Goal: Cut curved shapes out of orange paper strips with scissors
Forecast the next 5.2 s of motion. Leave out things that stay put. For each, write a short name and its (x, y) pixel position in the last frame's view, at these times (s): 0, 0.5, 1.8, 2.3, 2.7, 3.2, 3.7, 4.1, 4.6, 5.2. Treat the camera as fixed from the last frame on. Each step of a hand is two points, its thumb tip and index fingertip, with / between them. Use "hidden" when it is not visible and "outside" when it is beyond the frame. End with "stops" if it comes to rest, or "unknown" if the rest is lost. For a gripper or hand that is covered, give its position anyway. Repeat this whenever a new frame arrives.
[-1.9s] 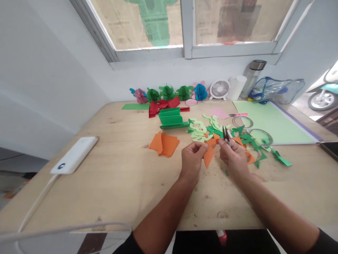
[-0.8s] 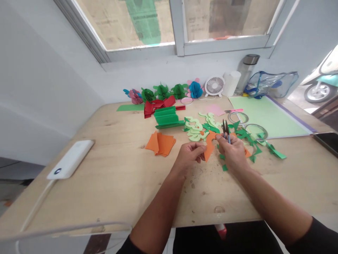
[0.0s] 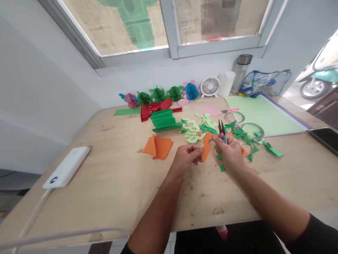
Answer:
small scissors: (223, 131) (223, 131) (223, 131) (220, 130) (209, 141) (204, 147) (205, 149) stops
curved orange paper cutout: (206, 146) (206, 147) (205, 147) (200, 141) (192, 137) (193, 138) (195, 141) stops
left hand: (205, 150)/(203, 154) (203, 147)/(201, 155) (203, 150)/(202, 154) (198, 145)/(196, 148) (189, 140)/(188, 143) (189, 142)/(189, 146) (191, 144)/(190, 148) (191, 145)/(190, 148) stops
right hand: (212, 135)/(219, 143) (213, 135)/(219, 143) (212, 136)/(219, 141) (218, 131)/(215, 138) (209, 136)/(208, 148) (203, 145)/(206, 158) (204, 145)/(207, 160) (204, 146)/(207, 160) stops

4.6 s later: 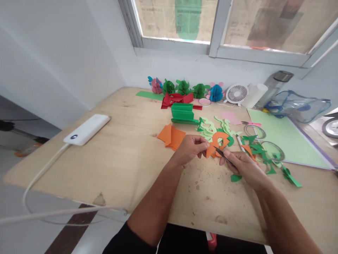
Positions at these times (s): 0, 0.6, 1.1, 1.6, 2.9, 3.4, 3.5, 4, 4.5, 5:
small scissors: (222, 155) (221, 154) (220, 154) (219, 154) (218, 149) stops
curved orange paper cutout: (215, 143) (214, 145) (214, 146) (214, 145) (212, 133) stops
left hand: (210, 146)/(209, 149) (211, 146)/(208, 151) (210, 148)/(208, 151) (211, 147)/(207, 150) (211, 136)/(211, 140) stops
right hand: (223, 151)/(221, 167) (222, 152)/(222, 167) (221, 153)/(221, 168) (221, 153)/(223, 168) (220, 148)/(216, 163) stops

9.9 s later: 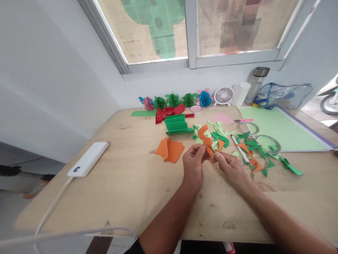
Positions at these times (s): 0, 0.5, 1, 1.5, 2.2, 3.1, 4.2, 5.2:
small scissors: (213, 152) (213, 152) (214, 152) (214, 152) (228, 150) (240, 142) (229, 151) (232, 148)
curved orange paper cutout: (206, 140) (206, 141) (206, 140) (206, 141) (213, 144) (215, 145) (220, 146) (150, 148)
left hand: (207, 145)/(205, 149) (207, 145)/(205, 148) (208, 146)/(205, 148) (207, 146)/(205, 149) (212, 149)/(210, 152) (212, 150)/(210, 153) (220, 153)/(217, 157) (152, 149)/(151, 149)
right hand: (215, 153)/(215, 166) (215, 153)/(215, 166) (215, 152)/(214, 165) (215, 153)/(215, 165) (218, 152)/(217, 153) (231, 143)/(229, 145) (221, 152)/(227, 162) (225, 149)/(229, 159)

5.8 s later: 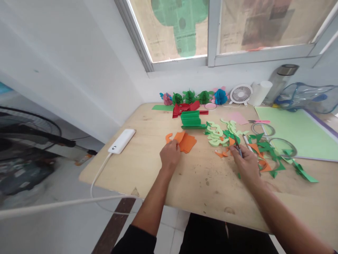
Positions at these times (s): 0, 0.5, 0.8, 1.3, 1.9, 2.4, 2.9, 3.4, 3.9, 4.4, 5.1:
small scissors: (238, 147) (236, 145) (239, 144) (241, 143) (251, 147) (239, 145) (234, 149) (233, 147) stops
folded orange paper strip: (179, 138) (220, 156) (221, 153) (223, 152) (233, 146) (221, 159) (219, 166) (219, 161) (223, 162) (222, 158) (223, 156)
left hand: (177, 147)/(180, 147) (207, 158)/(210, 158) (208, 157)/(206, 153) (212, 160)/(207, 159) (210, 156)/(209, 152) (213, 154)/(214, 154) (221, 160)/(223, 160) (225, 159)/(225, 163) (227, 168)/(225, 180) (222, 165)/(220, 176) (171, 136)/(168, 137)
right hand: (231, 147)/(233, 156) (229, 147)/(228, 150) (230, 147)/(235, 154) (232, 146)/(236, 152) (244, 144)/(243, 148) (231, 149)/(233, 153) (226, 152)/(225, 152) (225, 150)/(231, 156) (223, 152)/(228, 156) (222, 153)/(224, 155) (224, 152)/(225, 154)

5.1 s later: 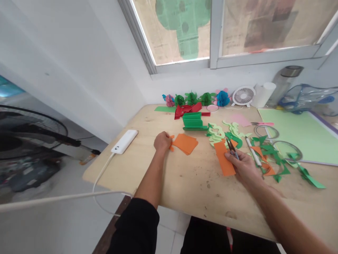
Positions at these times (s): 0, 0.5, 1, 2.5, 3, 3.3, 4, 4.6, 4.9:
folded orange paper strip: (224, 158) (224, 158) (224, 159) (227, 154) (228, 153) (229, 152) (226, 153) (226, 154) (224, 156)
left hand: (173, 138)/(170, 138) (169, 140)/(167, 141) (170, 143)/(169, 140) (225, 159)/(220, 161) (228, 154)/(222, 159) (231, 151)/(222, 152) (230, 150)/(220, 155) (219, 144)/(216, 146) (217, 145)/(214, 146)
right hand: (225, 154)/(227, 156) (224, 154)/(227, 155) (224, 155)/(226, 156) (229, 150)/(230, 154) (229, 151)/(231, 153) (230, 149)/(233, 152) (228, 149)/(228, 152) (226, 151)/(226, 155) (225, 152)/(224, 156)

